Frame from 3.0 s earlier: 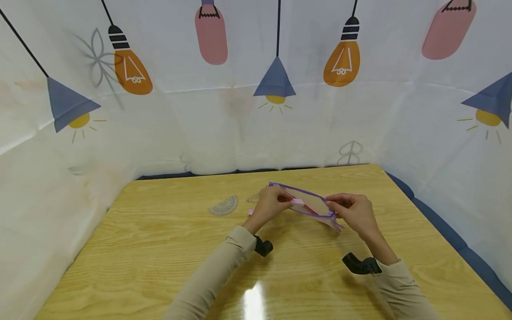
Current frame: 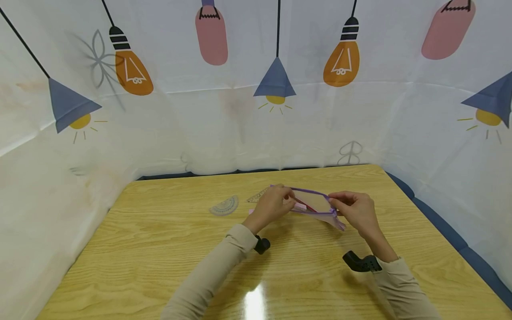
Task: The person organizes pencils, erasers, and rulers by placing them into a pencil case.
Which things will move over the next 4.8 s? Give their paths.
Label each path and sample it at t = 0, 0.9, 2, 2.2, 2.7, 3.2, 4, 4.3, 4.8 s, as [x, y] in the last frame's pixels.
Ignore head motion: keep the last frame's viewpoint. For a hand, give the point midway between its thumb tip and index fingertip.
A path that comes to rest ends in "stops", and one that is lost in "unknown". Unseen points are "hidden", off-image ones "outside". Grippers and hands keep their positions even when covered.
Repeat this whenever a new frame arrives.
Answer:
purple mesh pencil case: [309, 204] [309, 201] [310, 199] [310, 198] stops
pale pink eraser: [300, 207] [300, 205] [300, 203] [301, 202] [306, 200] stops
left hand: [297, 203] [282, 205] [258, 209] [255, 209] [251, 208] [251, 207] [253, 210] stops
right hand: [331, 200] [334, 196] [337, 193] [337, 193] stops

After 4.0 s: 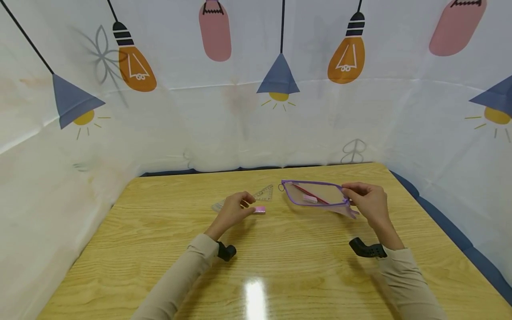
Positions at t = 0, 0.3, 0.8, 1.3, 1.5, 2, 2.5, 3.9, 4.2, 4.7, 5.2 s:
bright pink eraser: [259, 210] [259, 210] [259, 210] [259, 210] [259, 210] [259, 210] [259, 209] [263, 203] [266, 203] [271, 201] [276, 199]
left hand: [256, 208] [255, 209] [256, 209] [255, 211] [255, 213] [255, 214] [256, 213] [260, 208] [263, 207] [268, 205] [274, 202]

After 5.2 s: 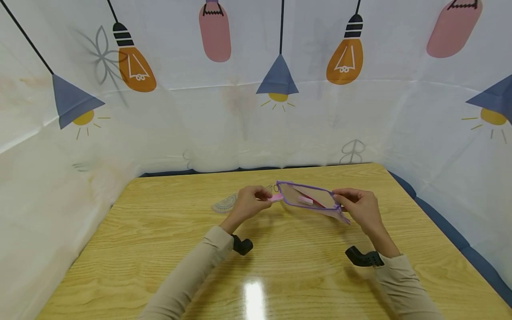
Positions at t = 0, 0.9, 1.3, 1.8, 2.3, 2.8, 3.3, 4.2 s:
bright pink eraser: [276, 198] [285, 195] [289, 195] [292, 195] [295, 195] [299, 196] [301, 200] [306, 202]
left hand: [273, 202] [283, 200] [286, 200] [288, 199] [292, 199] [296, 199] [299, 200] [304, 204]

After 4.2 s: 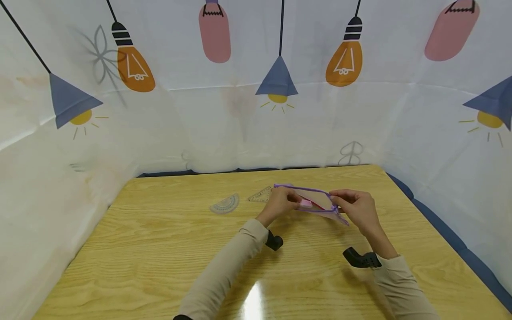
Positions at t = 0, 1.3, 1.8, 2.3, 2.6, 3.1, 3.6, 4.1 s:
left hand: [303, 205] [310, 210] [309, 211] [309, 210] [308, 210] [303, 210] [298, 210] [283, 212]

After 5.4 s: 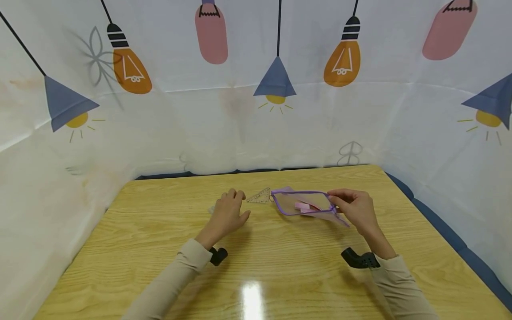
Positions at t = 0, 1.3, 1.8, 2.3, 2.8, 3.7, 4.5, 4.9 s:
clear plastic protractor: [213, 210] [231, 203] [231, 203] [231, 203] [231, 204] [231, 205] stops
left hand: [247, 207] [230, 202] [229, 207] [228, 209] [228, 210] [228, 210] [229, 213] [232, 213]

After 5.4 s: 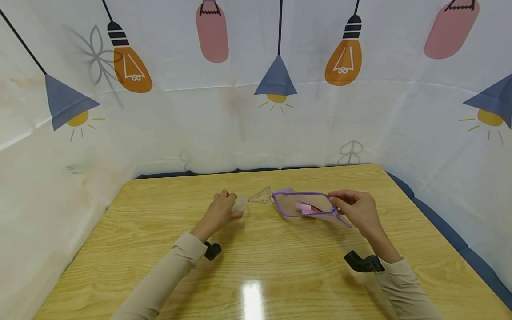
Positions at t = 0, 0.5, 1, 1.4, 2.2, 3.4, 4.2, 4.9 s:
clear plastic protractor: [239, 205] [245, 206] [251, 205] [257, 205] [270, 206] [287, 209] [294, 209] [298, 210]
left hand: [239, 208] [246, 208] [254, 209] [260, 209] [273, 213] [288, 214] [297, 213] [301, 214]

